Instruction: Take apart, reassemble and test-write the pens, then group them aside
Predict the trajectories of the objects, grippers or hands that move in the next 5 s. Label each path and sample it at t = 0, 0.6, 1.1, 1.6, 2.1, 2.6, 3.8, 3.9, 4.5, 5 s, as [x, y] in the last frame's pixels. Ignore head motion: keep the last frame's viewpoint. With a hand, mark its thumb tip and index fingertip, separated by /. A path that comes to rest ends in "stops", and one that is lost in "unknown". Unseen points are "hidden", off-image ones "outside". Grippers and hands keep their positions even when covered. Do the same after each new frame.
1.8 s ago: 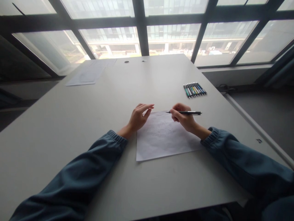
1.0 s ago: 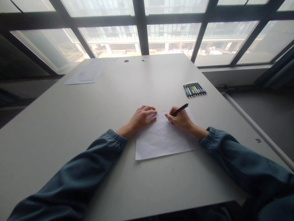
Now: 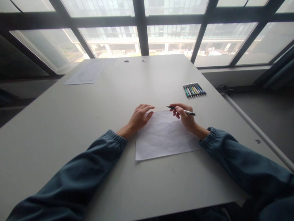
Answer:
black pen: [181, 110] [165, 115] [163, 110] [158, 108] [161, 106] [184, 96] [184, 91] stops
left hand: [153, 112]/[155, 108] [157, 117]/[158, 116] [154, 113]/[155, 111] [149, 106]/[150, 105] [151, 108]/[146, 96] [146, 108]/[147, 97] [145, 111]/[151, 103] [145, 111]/[150, 103] [146, 108]/[150, 104] [155, 117]/[155, 106]
right hand: [175, 107]/[170, 107] [173, 110]/[165, 113] [175, 105]/[169, 107] [169, 113]/[165, 112] [175, 109]/[173, 111] [190, 100]/[189, 102] [187, 99]/[188, 98] [187, 99]/[188, 98] [187, 96]/[187, 98] [170, 112]/[168, 104]

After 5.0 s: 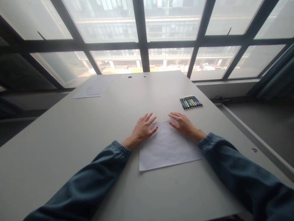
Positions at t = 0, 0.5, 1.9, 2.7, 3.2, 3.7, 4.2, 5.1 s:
bunch of colored pens: [191, 103] [191, 103] [191, 103] [188, 103] [191, 103] [185, 98] [126, 114] [94, 119]
left hand: [157, 127]/[156, 117] [157, 129]/[157, 120] [156, 126]/[156, 119] [154, 125]/[155, 119] [152, 125]/[155, 121] [151, 121]/[153, 115] [139, 121]/[137, 112] [107, 119]/[106, 118]
right hand: [170, 122]/[168, 115] [170, 125]/[167, 118] [181, 107]/[183, 100] [180, 104]/[190, 96] [185, 105]/[188, 100] [181, 100]/[181, 99] [123, 127]/[126, 121] [122, 126]/[122, 118]

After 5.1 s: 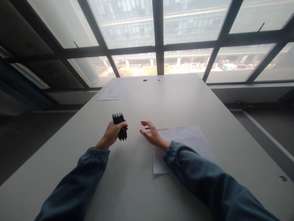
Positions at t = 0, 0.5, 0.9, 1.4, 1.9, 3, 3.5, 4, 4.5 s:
bunch of colored pens: [120, 126] [120, 130] [120, 132] stops
yellow and black pen: hidden hidden hidden [118, 134] [118, 135] [134, 125] [163, 115] [175, 116] [175, 116]
right hand: [140, 131]/[140, 123] [143, 128]/[141, 126] [143, 128]/[141, 128] [143, 128]/[141, 129] [143, 128]/[142, 129] [143, 125]/[141, 128] [172, 120]/[171, 121] [186, 115]/[184, 114] [186, 116]/[186, 115]

